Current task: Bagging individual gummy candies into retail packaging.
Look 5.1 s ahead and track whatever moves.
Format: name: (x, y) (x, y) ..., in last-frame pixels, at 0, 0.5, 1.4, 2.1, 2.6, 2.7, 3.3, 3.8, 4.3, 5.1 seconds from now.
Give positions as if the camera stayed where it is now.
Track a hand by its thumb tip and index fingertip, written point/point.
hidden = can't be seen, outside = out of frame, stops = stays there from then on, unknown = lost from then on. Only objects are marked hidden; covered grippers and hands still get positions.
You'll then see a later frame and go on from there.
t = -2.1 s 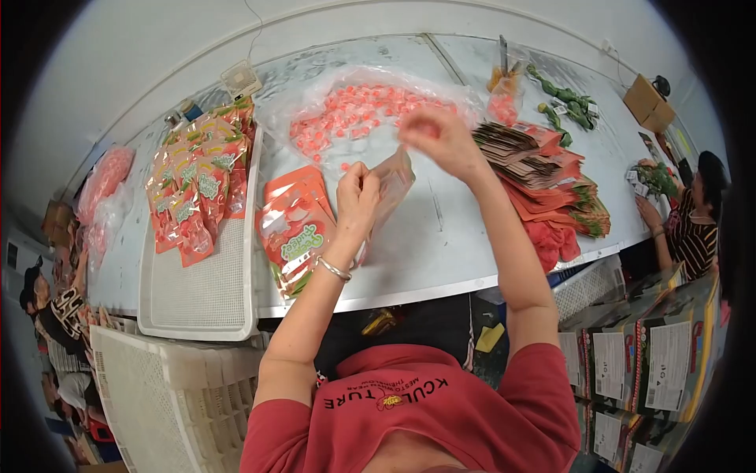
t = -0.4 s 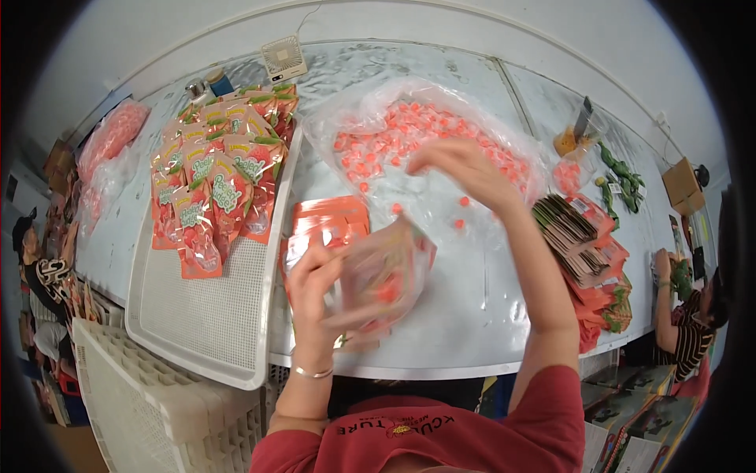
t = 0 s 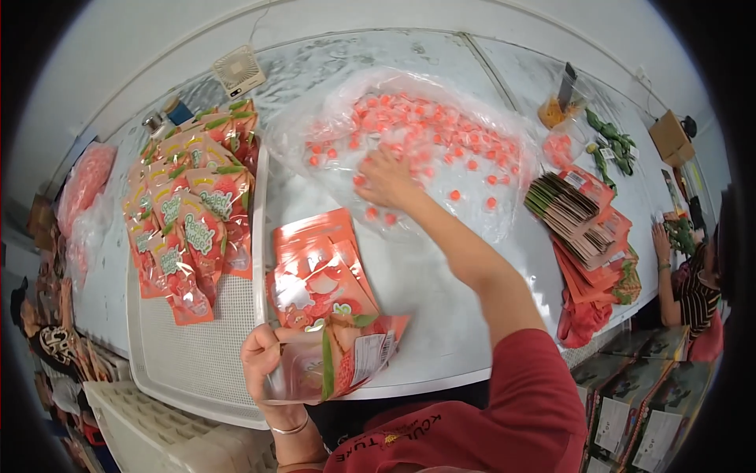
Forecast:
orange Peeled Fudge pouch: (337, 358) (365, 352) (366, 419) (437, 364) (463, 335) (464, 328) (464, 334) (494, 374) (455, 374) (438, 375)
pile of wrapped pink gummy candies: (425, 134) (429, 149) stops
handful of wrapped pink gummy candies: hidden hidden (446, 281) (476, 261) (474, 308) hidden hidden hidden hidden hidden
left hand: (268, 352)/(272, 359) (305, 351)/(300, 361) (300, 423)/(298, 427) (400, 343)/(389, 364) (438, 265)/(439, 282) (445, 268)/(444, 284) (439, 282)/(435, 301) (473, 290)/(482, 310) (426, 350)/(440, 341) (424, 352)/(422, 338)
right hand: (361, 193)/(362, 169) (436, 161)/(442, 139) (487, 247)/(477, 234) (458, 254)/(459, 249) (467, 297)/(463, 285) (460, 288)/(463, 278) (476, 328)/(483, 310) (517, 397)/(533, 361) (504, 356)/(503, 343) (469, 349)/(471, 334)

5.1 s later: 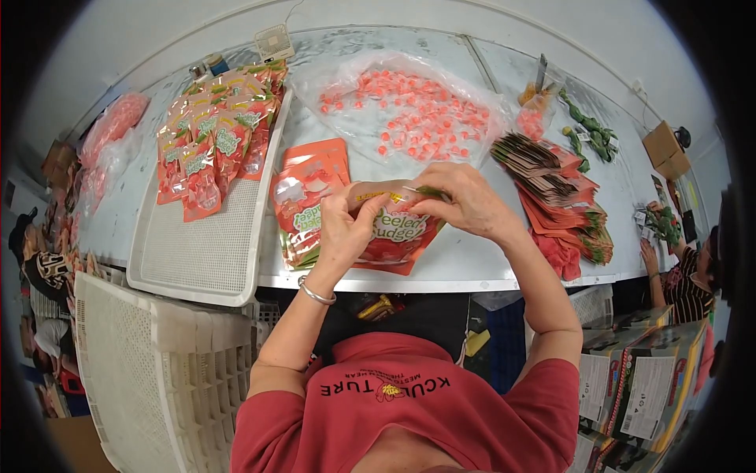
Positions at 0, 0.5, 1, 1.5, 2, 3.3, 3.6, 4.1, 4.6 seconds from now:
orange Peeled Fudge pouch: (395, 228) (404, 232) (420, 222) (421, 226) (421, 235) (237, 164) (237, 160) (233, 172) (233, 172)
left hand: (383, 199)/(383, 192) (379, 200)/(377, 197) (410, 199)/(410, 195) (408, 206)/(407, 200) (404, 208)/(408, 199) (244, 169)/(212, 153) (247, 160)/(213, 144) (326, 259)/(326, 239) (316, 247)/(314, 242)
right hand: (419, 201)/(421, 192) (437, 202)/(440, 198) (436, 201)/(438, 198) (436, 210)/(440, 206) (428, 206)/(432, 201) (326, 145)/(334, 121) (414, 168)/(422, 148) (433, 194)/(446, 172) (395, 211)/(397, 194)

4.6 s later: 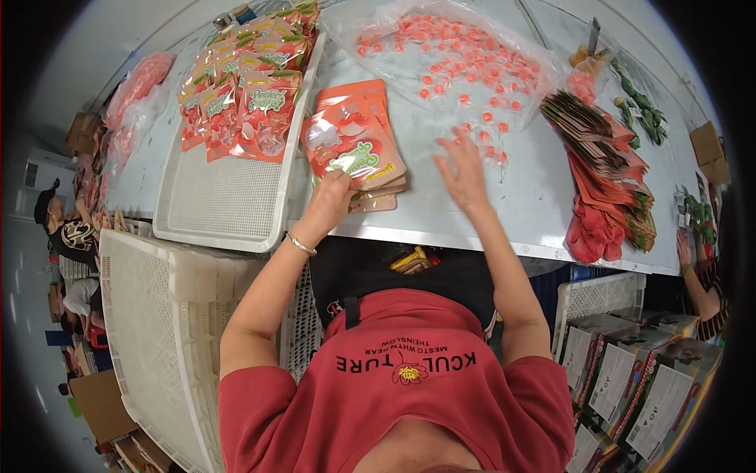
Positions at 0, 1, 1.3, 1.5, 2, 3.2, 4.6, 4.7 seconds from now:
orange Peeled Fudge pouch: (352, 151) (360, 135) (370, 144) (382, 139) (432, 117) (456, 109) (432, 95) (437, 93)
handful of wrapped pink gummy candies: (487, 144) (487, 144) (487, 144) (491, 132) (502, 140) hidden hidden hidden
left hand: (349, 192)/(348, 186) (352, 137)/(352, 136) (364, 150)/(357, 152) (381, 145)/(372, 147) (419, 94)/(408, 108) (449, 108)/(440, 105) (423, 41)/(423, 47) (421, 40)/(421, 46)
right hand: (436, 159)/(440, 140) (376, 179)/(372, 171) (427, 156)/(420, 148) (477, 135)/(481, 124) (491, 134)/(495, 130) (459, 110)/(452, 99) (453, 110)/(459, 83) (447, 92)/(453, 66)

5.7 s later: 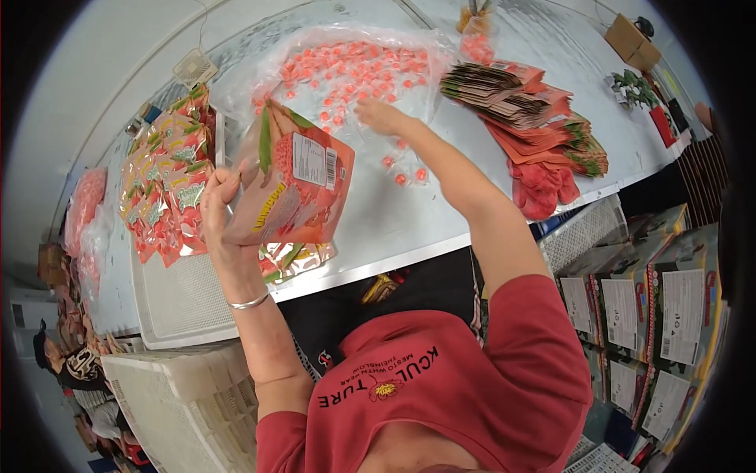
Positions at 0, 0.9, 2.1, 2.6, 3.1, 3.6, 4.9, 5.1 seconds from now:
orange Peeled Fudge pouch: (289, 177) (316, 163) (236, 122) (248, 199) (263, 210) (306, 182) (362, 166) (354, 181)
handful of wrapped pink gummy candies: (403, 166) (418, 136) hidden hidden hidden hidden hidden hidden
handful of wrapped pink gummy candies: hidden hidden (304, 116) (343, 125) (391, 165) (396, 171) hidden hidden
left hand: (224, 184)/(226, 195) (295, 139)/(296, 157) (211, 110)/(218, 116) (199, 206)/(210, 219) (200, 208)/(212, 218) (248, 168)/(250, 181) (326, 134)/(335, 148) (319, 116)/(335, 134)
right hand: (361, 115)/(359, 109) (405, 126)/(406, 125) (296, 72)/(286, 72) (326, 144)/(328, 124) (429, 111)/(419, 109) (375, 181)/(379, 168) (365, 176)/(373, 155) (373, 180)/(376, 158)

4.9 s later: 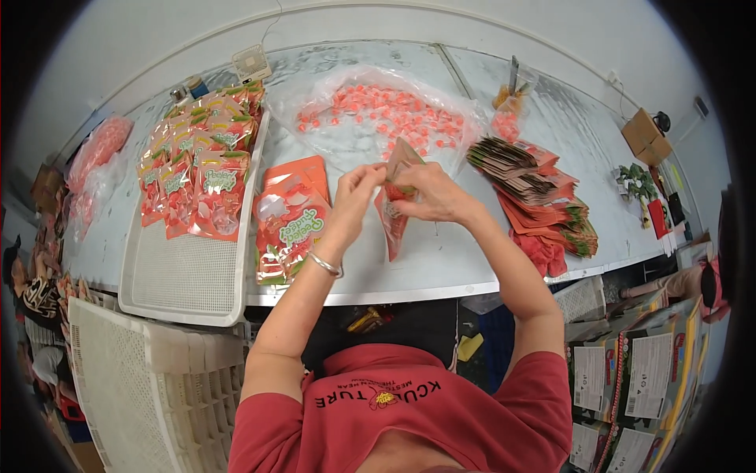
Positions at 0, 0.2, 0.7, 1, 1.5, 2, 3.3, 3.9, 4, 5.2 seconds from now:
orange Peeled Fudge pouch: (397, 201) (390, 211) (388, 218) (384, 226) (380, 231) (390, 236) (146, 212) (180, 181) (186, 179) (178, 210)
large clear plastic bag: (378, 112) (378, 112) (378, 112) (378, 112) (378, 112) (378, 112) (378, 112) (378, 112) (378, 112) (418, 106)
pile of wrapped pink gummy candies: (390, 114) (390, 114) (390, 114) (390, 114) (390, 114) (390, 114) (390, 114) (390, 114) (390, 114) (395, 138)
left hand: (376, 164)/(380, 179) (378, 147)/(383, 167) (374, 176)/(384, 192) (383, 200)/(385, 189) (374, 200)/(377, 199) (367, 203)/(370, 200) (173, 214)/(133, 234) (220, 200)/(178, 188) (221, 201)/(179, 191) (320, 101)/(314, 96)
right hand: (397, 211)/(408, 195) (410, 214)/(417, 196) (423, 203)/(427, 188) (411, 200)/(416, 189) (400, 206)/(400, 199) (405, 207)/(409, 202) (168, 164)/(172, 164) (377, 113)/(388, 98) (402, 118)/(418, 103) (514, 69)/(503, 61)

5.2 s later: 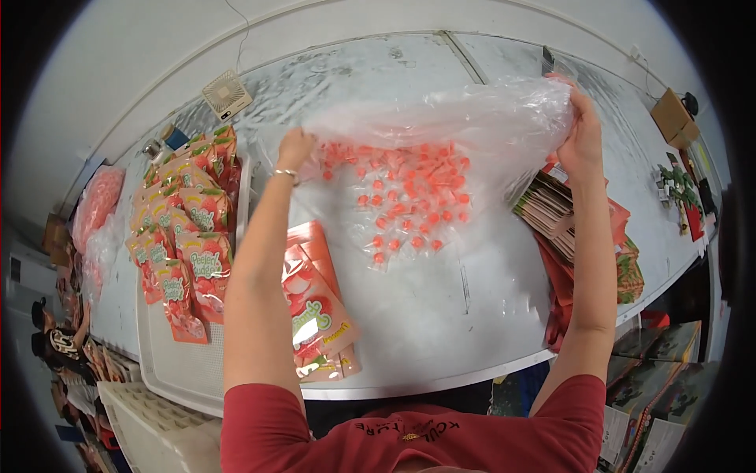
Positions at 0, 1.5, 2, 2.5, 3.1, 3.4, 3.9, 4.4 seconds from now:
large clear plastic bag: (437, 136) (421, 120) (439, 68) (438, 51) (543, 97) (615, 290) (322, 352) (386, 164)
pile of wrapped pink gummy candies: (411, 189) (429, 257) (448, 277) stops
left hand: (312, 136)/(305, 129) (402, 58)/(386, 49) outside/(341, 1) outside (264, 185)/(234, 155) (402, 61)/outside unknown
right hand: (571, 89)/(553, 75) (475, 121)/(472, 111) (505, 43)/(494, 37) (536, 53)/(529, 41) unknown

